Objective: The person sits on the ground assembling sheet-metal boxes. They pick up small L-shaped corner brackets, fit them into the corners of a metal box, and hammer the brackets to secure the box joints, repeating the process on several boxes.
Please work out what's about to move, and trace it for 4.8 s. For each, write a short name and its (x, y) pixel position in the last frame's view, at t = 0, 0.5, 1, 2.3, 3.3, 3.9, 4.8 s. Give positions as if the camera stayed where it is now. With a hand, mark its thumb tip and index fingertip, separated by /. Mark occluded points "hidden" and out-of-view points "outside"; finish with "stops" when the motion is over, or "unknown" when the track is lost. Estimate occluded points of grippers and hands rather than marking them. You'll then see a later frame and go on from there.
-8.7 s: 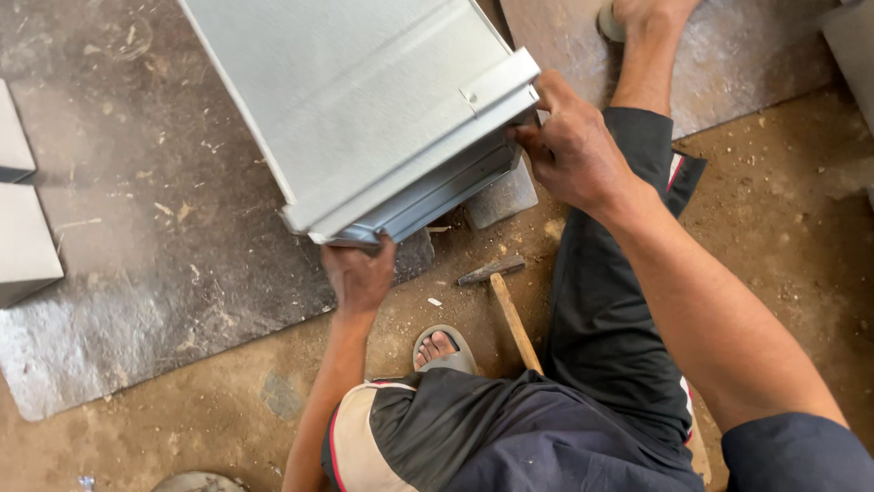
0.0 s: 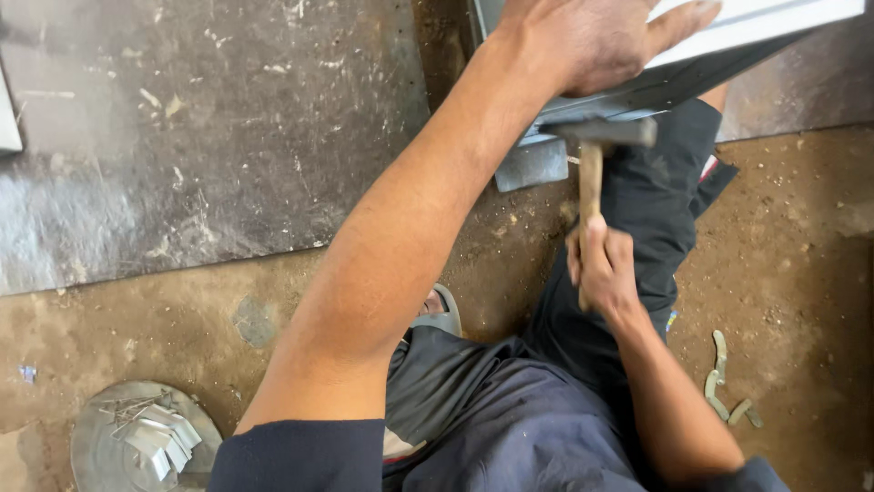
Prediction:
large square sheet-metal box: (655, 48) (650, 9) outside (197, 91) (175, 109) stops
wooden-handled hammer: (590, 198) (526, 271) (521, 265) (519, 264) (523, 267) (533, 282) (533, 286)
left hand: (700, 19)/(654, 15) (566, 63)/outside (228, 68)/(190, 3) (269, 163)/(232, 154) (377, 360)/(389, 355) (408, 302)/(417, 303) (312, 369)/(293, 358)
right hand: (595, 217)/(574, 251) (500, 279)/(516, 293) (498, 268)/(511, 284) (500, 270)/(517, 280) (507, 279)/(524, 284) (534, 285)/(557, 275) (575, 263)/(583, 261)

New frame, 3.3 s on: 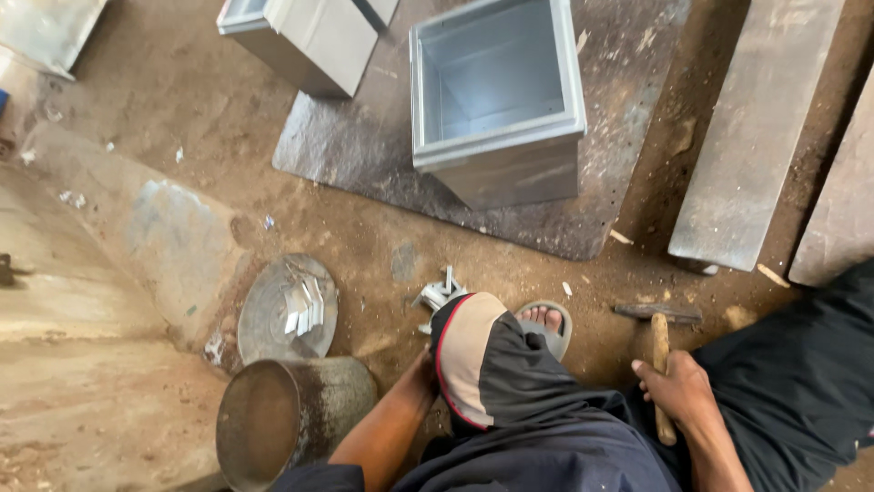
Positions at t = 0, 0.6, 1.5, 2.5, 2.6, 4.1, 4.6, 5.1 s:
large square sheet-metal box: (498, 98) (498, 98) (498, 98) (498, 98) (498, 98) (498, 98) (511, 101) (522, 92)
small L-shaped metal bracket: hidden hidden (430, 319) (610, 280) (607, 275) (628, 256) (658, 285) (658, 169)
left hand: (492, 332)/(501, 337) (534, 317)/(541, 324) (426, 331)/(418, 314) (594, 289)/(604, 274) (594, 289)/(601, 269) (587, 265)/(591, 233) (540, 190)/(527, 165) (613, 205)/(663, 109)
right hand: (636, 363)/(652, 381) (664, 378)/(697, 383) (726, 389)/(736, 394) (630, 284)/(612, 284) (615, 284)/(608, 278) (641, 268)/(633, 262) (665, 286)/(661, 279) (663, 170)/(667, 163)

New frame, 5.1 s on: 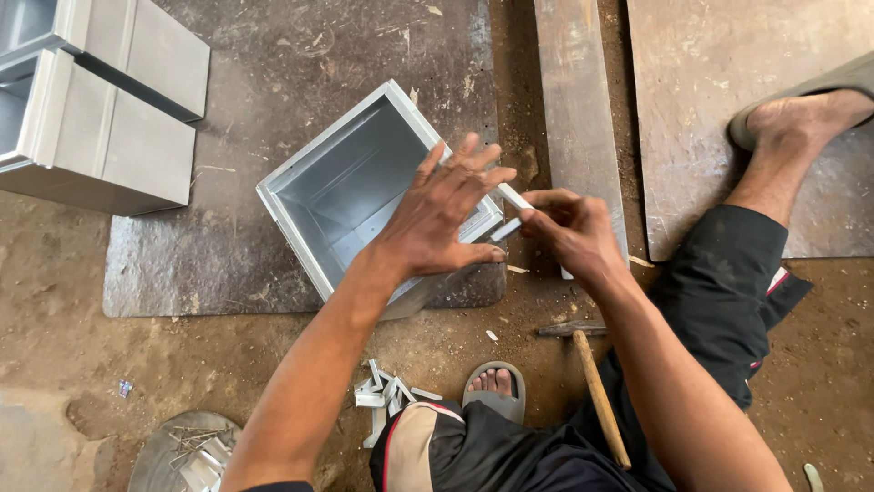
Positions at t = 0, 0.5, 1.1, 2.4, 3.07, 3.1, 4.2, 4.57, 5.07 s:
large square sheet-metal box: (376, 198) (380, 199) (384, 199) (375, 205) (376, 218) (378, 218) (426, 280) (448, 280) (510, 137)
wooden-handled hammer: (594, 383) (594, 383) (582, 329) (528, 282) (572, 348) (576, 355) (585, 389) stops
small L-shaped metal bracket: (520, 213) (506, 220) (507, 220) (494, 217) (509, 224) (512, 226) hidden hidden hidden
left hand: (499, 265)/(507, 173) (493, 249)/(514, 205) (491, 249)/(510, 208) (500, 239)/(513, 189) (507, 241)/(523, 195) (508, 243)/(527, 199) (434, 201)/(435, 133) (435, 211)/(485, 145) (574, 182)/(653, 126)
right hand: (525, 215)/(524, 205) (543, 264)/(554, 240) (580, 327)/(579, 355) (537, 278)/(518, 307) (562, 360)/(576, 372) (564, 367)/(578, 374) (543, 292)/(561, 292) (555, 319)/(563, 317) (613, 240)/(613, 226)

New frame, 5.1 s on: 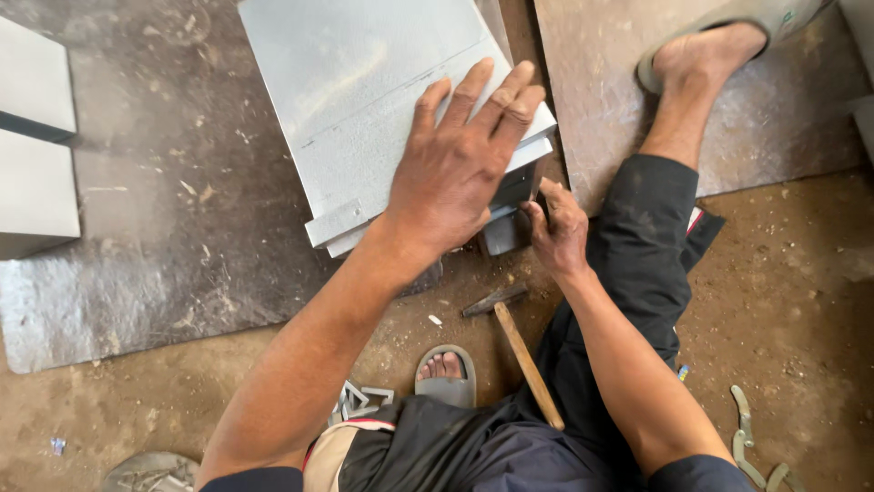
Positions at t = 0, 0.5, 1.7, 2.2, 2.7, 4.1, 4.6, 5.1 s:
large square sheet-metal box: (389, 116) (420, 136) (426, 146) (427, 152) (426, 150) hidden (431, 161) (436, 151)
wooden-handled hammer: (519, 350) (519, 350) (543, 246) (539, 245) (543, 244) (533, 247) (547, 256) (549, 282)
left hand: (468, 156)/(533, 86) (598, 110)/(576, 82) (607, 99)/(590, 70) (605, 100)/(592, 77) (607, 99)/(585, 72) unknown
right hand: (533, 204)/(530, 190) (530, 205)/(534, 190) (556, 258)/(555, 288) (548, 258)/(556, 286) (559, 253)/(564, 279) (551, 262)/(559, 287) (552, 267)/(555, 288) (571, 291)/(571, 337)

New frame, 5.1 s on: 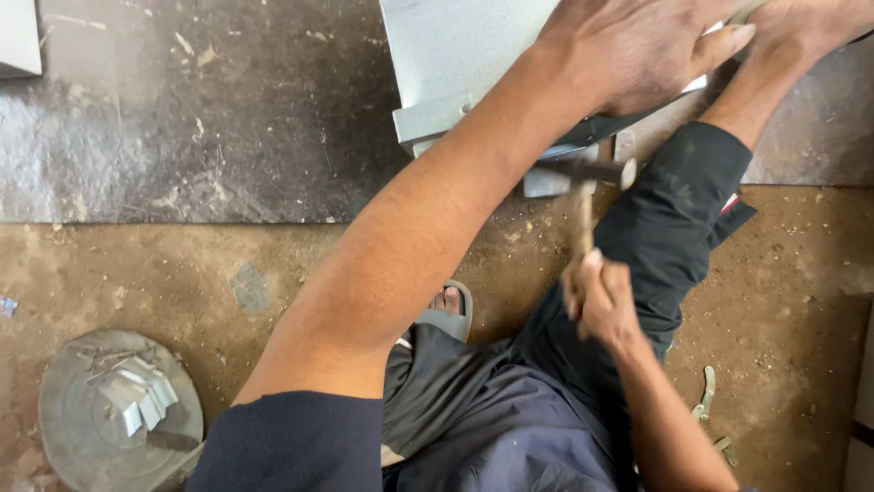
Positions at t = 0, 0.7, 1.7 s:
large square sheet-metal box: (505, 61) outside (504, 29)
wooden-handled hammer: (584, 235) (553, 290) (553, 290)
left hand: (735, 32)/outside (710, 44)/outside (426, 166)/(409, 141)
right hand: (594, 250)/(580, 295) (626, 116)/(630, 88) (633, 133)/(631, 131)

